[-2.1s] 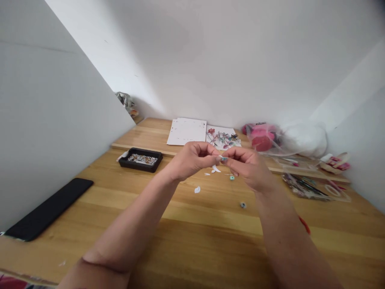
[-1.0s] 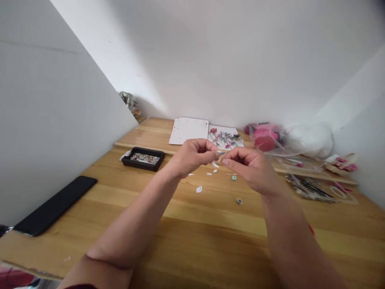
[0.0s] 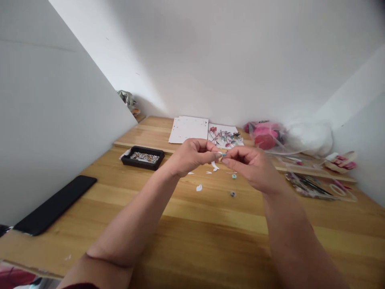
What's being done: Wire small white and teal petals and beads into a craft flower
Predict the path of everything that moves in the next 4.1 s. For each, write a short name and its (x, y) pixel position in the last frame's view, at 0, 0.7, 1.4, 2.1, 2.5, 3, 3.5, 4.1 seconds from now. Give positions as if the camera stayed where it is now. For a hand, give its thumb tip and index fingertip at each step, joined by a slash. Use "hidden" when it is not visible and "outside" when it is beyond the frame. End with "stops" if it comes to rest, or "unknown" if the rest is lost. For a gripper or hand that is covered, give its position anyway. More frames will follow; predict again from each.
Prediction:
white and teal wired petal piece: (220, 158) (220, 156) (221, 161) (222, 161) (222, 166) (216, 153) (217, 153) (223, 166)
left hand: (222, 156)/(217, 157) (221, 155)/(215, 156) (224, 160)/(219, 160) (221, 161)/(217, 162) (225, 166)/(221, 166) (220, 149)/(214, 151) (221, 150)/(214, 151) (223, 167)/(219, 167)

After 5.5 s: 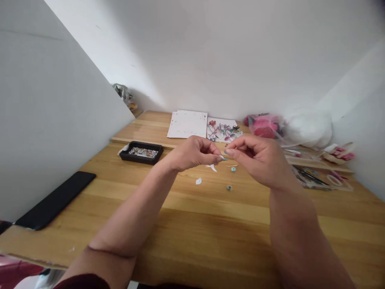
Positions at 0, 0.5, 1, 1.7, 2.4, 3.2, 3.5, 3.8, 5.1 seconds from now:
white and teal wired petal piece: (221, 159) (219, 151) (216, 145) (222, 155) (220, 150) (220, 154) (221, 163) (221, 162) (217, 137)
left hand: (224, 160)/(219, 160) (223, 150)/(217, 151) (220, 141)/(214, 144) (222, 157)/(217, 158) (224, 152)/(218, 152) (219, 156)/(215, 157) (221, 164)/(219, 163) (222, 162)/(221, 162) (219, 136)/(213, 140)
right hand: (228, 150)/(228, 153) (224, 150)/(225, 154) (224, 151)/(220, 154) (231, 149)/(227, 152) (222, 147)/(223, 151) (227, 153)/(225, 156) (226, 156)/(226, 160) (223, 150)/(226, 155) (218, 140)/(221, 142)

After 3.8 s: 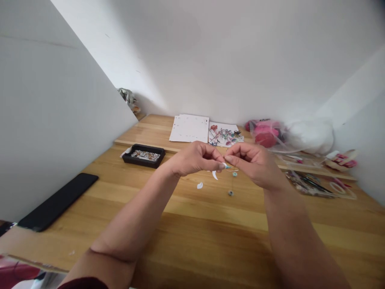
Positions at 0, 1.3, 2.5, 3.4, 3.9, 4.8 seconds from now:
white and teal wired petal piece: (223, 167) (219, 143) (217, 144) (223, 151) (225, 151) (225, 154)
left hand: (225, 168)/(223, 167) (221, 142)/(216, 145) (219, 141)/(215, 145) (226, 147)/(223, 148) (222, 152)/(221, 150) (214, 152)/(219, 151)
right hand: (225, 156)/(228, 160) (221, 146)/(223, 147) (228, 150)/(231, 133) (227, 143)/(226, 149) (228, 143)/(228, 149) (226, 146)/(229, 153)

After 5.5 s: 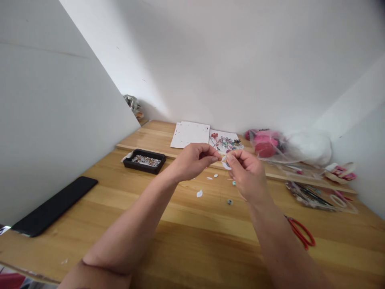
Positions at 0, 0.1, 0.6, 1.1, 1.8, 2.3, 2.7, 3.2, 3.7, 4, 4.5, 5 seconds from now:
white and teal wired petal piece: (226, 163) (226, 162) (226, 161) (223, 160) (224, 160) (225, 161) (225, 161) (226, 161) (227, 160) (225, 169) (237, 208) (281, 223)
left hand: (218, 159)/(219, 160) (219, 159)/(219, 160) (227, 158)/(221, 159) (224, 156)/(219, 158) (224, 157)/(220, 158) (224, 157)/(220, 159) (222, 156)/(220, 158) (223, 156)/(221, 158) (223, 157)/(221, 158) (215, 169)/(211, 170) (209, 201)/(206, 204) (205, 213)/(207, 211)
right hand: (226, 154)/(227, 160) (226, 154)/(228, 160) (226, 154)/(227, 159) (225, 152)/(224, 157) (225, 153)/(225, 158) (226, 154)/(228, 159) (226, 154)/(228, 159) (227, 154)/(229, 159) (229, 153)/(230, 158) (228, 163)/(229, 168) (239, 200)/(238, 203) (289, 216)/(285, 217)

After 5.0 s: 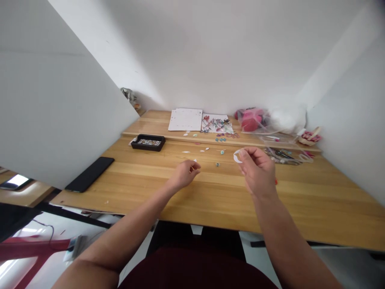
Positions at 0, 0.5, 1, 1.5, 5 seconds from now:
white and teal wired petal piece: (237, 157) (242, 191) (259, 205) (271, 196) hidden
left hand: (198, 170)/(199, 169) (218, 170)/(223, 168) (225, 167)/(229, 169) (229, 165)/(230, 166) (224, 153)/(223, 160)
right hand: (240, 150)/(240, 154) (246, 181)/(245, 187) (262, 195)/(260, 201) (274, 186)/(272, 194) unknown

